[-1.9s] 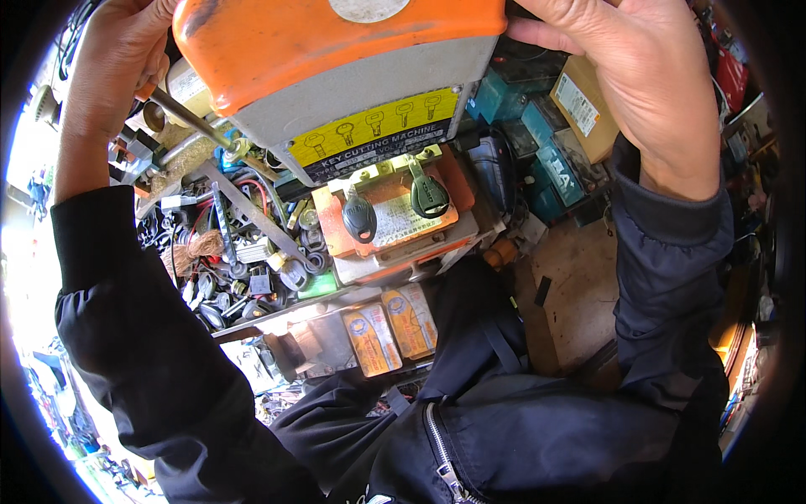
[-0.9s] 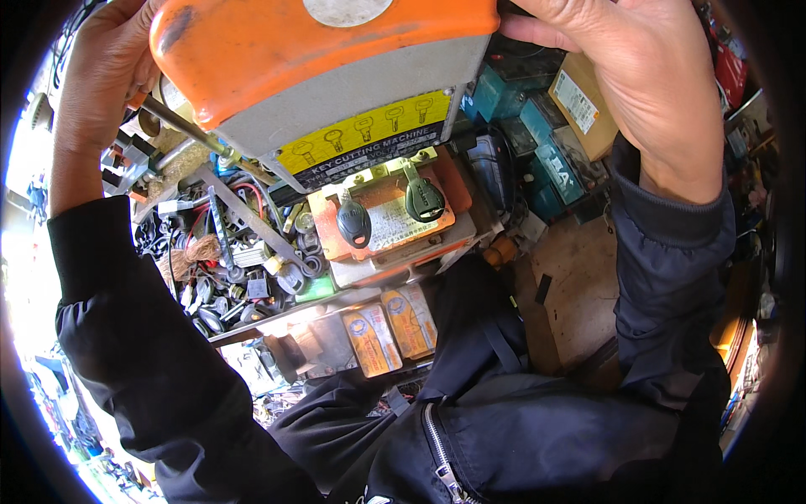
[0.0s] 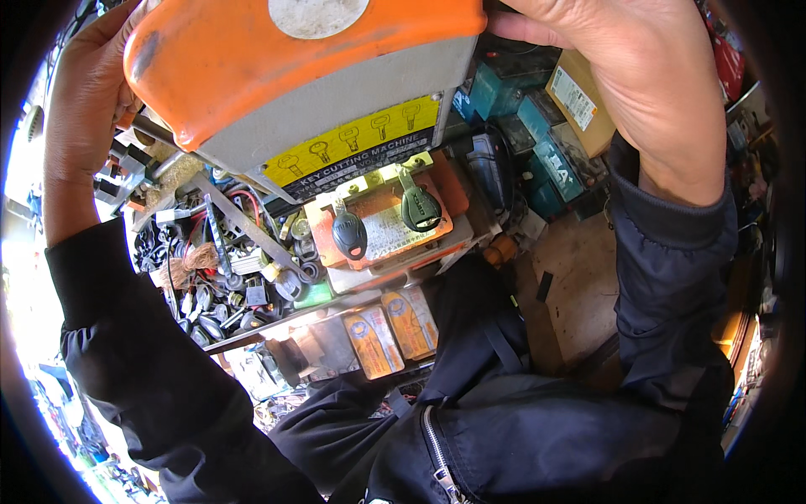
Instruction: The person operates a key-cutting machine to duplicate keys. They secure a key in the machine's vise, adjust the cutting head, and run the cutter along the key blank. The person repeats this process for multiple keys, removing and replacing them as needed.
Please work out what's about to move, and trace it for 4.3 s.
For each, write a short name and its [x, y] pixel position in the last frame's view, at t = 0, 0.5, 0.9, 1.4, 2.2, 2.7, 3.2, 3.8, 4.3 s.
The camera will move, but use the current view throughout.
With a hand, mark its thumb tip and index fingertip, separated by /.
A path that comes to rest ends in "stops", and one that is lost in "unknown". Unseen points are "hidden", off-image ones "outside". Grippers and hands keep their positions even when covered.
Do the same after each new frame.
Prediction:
long carriage lever with orange knob: [126, 118] [125, 120] [126, 123] [123, 126] [123, 131] [119, 142] [141, 148] [126, 165] [126, 165]
orange sliding vise carriage: [379, 222] [380, 221] [382, 225] [380, 226] [385, 229] [389, 234] [316, 269] [377, 221] [377, 221]
left hand: [133, 40]/[141, 19] [137, 50]/[141, 22] [139, 62]/[136, 26] [137, 72]/[128, 32] [138, 50]/[141, 31] [145, 49]/[146, 38] [124, 32]/[160, 37] [255, 92]/[266, 81] [223, 212]/[210, 203]
right hand: outside outside outside outside outside outside outside outside [521, 247]/[498, 147]

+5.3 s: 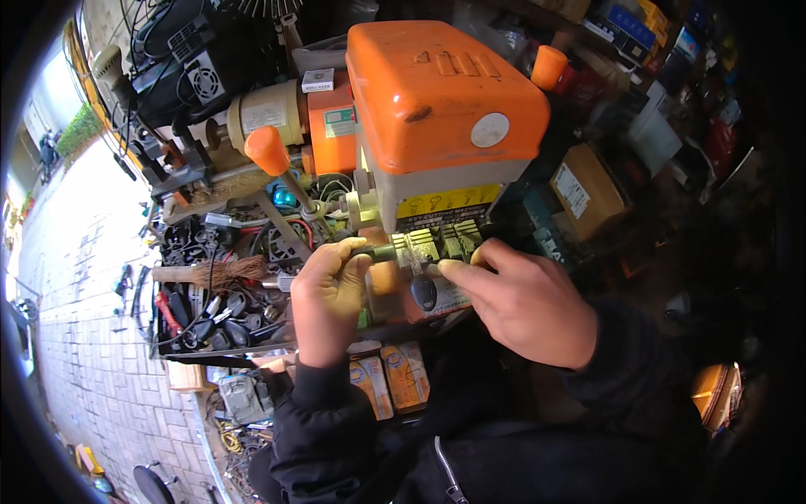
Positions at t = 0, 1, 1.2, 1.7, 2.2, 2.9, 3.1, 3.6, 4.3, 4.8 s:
key with dark blue-black oval head: [423, 287] [422, 278] [421, 279] [422, 281] [420, 280] [366, 350] [326, 313] [411, 345] [480, 365] [471, 374]
left hand: [365, 259]/[358, 244] [363, 246]/[359, 235] [366, 249]/[362, 237] [360, 246]/[362, 234] [357, 239]/[364, 239] [243, 282]/[275, 278] [198, 285]/[231, 272] [197, 239]/[204, 210] [210, 51]/[201, 25] outside
right hand: [475, 296]/[454, 271] [452, 279]/[433, 255] [448, 276]/[430, 250] [453, 284]/[433, 259] [437, 303]/[439, 266] [404, 312]/[409, 309] [356, 308]/[360, 306] [333, 335]/[336, 323] [480, 370]/[486, 364] [477, 380]/[479, 372]

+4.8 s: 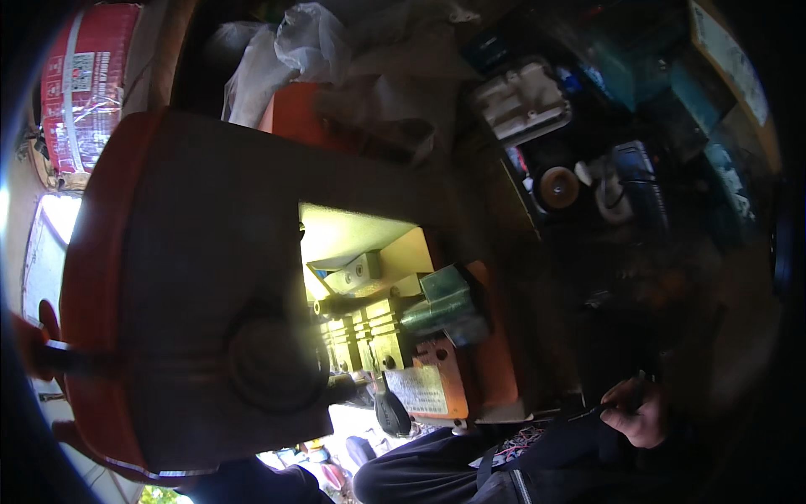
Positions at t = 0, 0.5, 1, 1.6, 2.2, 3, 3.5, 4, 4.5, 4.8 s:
key with dark blue-black oval head: [597, 409] [587, 422] [575, 437] [555, 438] [530, 448] [378, 423] [372, 436] [432, 472] [461, 484] [446, 487]
long carriage lever with orange knob: [184, 352] [184, 352] [184, 352] [184, 352] [184, 352] [184, 352] [184, 352] [180, 328] [178, 305] [184, 283]
flat dark metal file: [618, 421] [619, 422] [620, 422] [589, 426] [570, 447] [402, 428] [426, 466] [453, 502] outside outside
orange sliding vise carriage: [409, 365] [409, 365] [409, 365] [409, 365] [409, 365] [409, 365] [409, 365] [409, 365] [368, 417] [378, 405]
right hand: [601, 419]/[611, 405] [628, 393]/[618, 395] [575, 445]/[580, 438] [551, 447]/[559, 436] [530, 453]/[537, 444] [374, 431]/[378, 418] [378, 447]/[346, 431] [463, 477]/[404, 477] [485, 488]/[441, 489] [464, 492]/[434, 488]

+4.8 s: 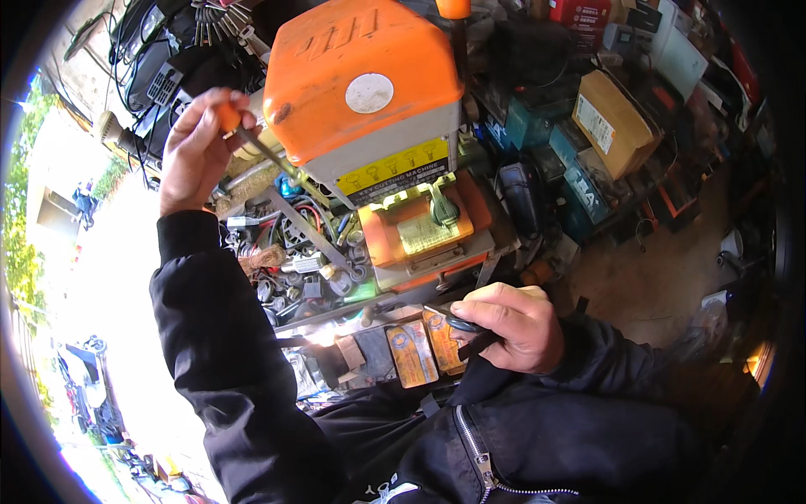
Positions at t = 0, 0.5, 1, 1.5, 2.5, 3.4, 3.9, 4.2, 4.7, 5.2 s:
key with dark blue-black oval head: [458, 323] [454, 329] [450, 339] [443, 344] [403, 259] [408, 262] [398, 264] [408, 262] [400, 245] [400, 245]
long carriage lever with orange knob: [227, 117] [225, 123] [215, 109] [215, 103] [232, 176] stops
dark vise clamp knob: hidden hidden hidden hidden [368, 231] [373, 230] [364, 232] [369, 232] [367, 214] [367, 214]
flat dark metal file: [476, 345] [469, 353] [456, 368] [447, 373] hidden [446, 294] [433, 293] [440, 291] hidden hidden
left hand: [208, 107]/[230, 89] [205, 119]/[230, 89] [199, 116]/[218, 93] [200, 109]/[215, 86] [350, 216]/[368, 217] [357, 230]/[363, 223] [373, 245]/[357, 222] [370, 253]/[363, 231] [328, 202]/[327, 189] [311, 116]/[325, 107]
right hand: [466, 340]/[459, 307] [461, 357]/[451, 312] [461, 357]/[448, 322] [454, 363]/[444, 325] [437, 282]/[424, 268] [441, 283]/[417, 241] [420, 275]/[410, 241] [437, 282]/[413, 238] [535, 188]/[513, 131] [442, 54]/outside

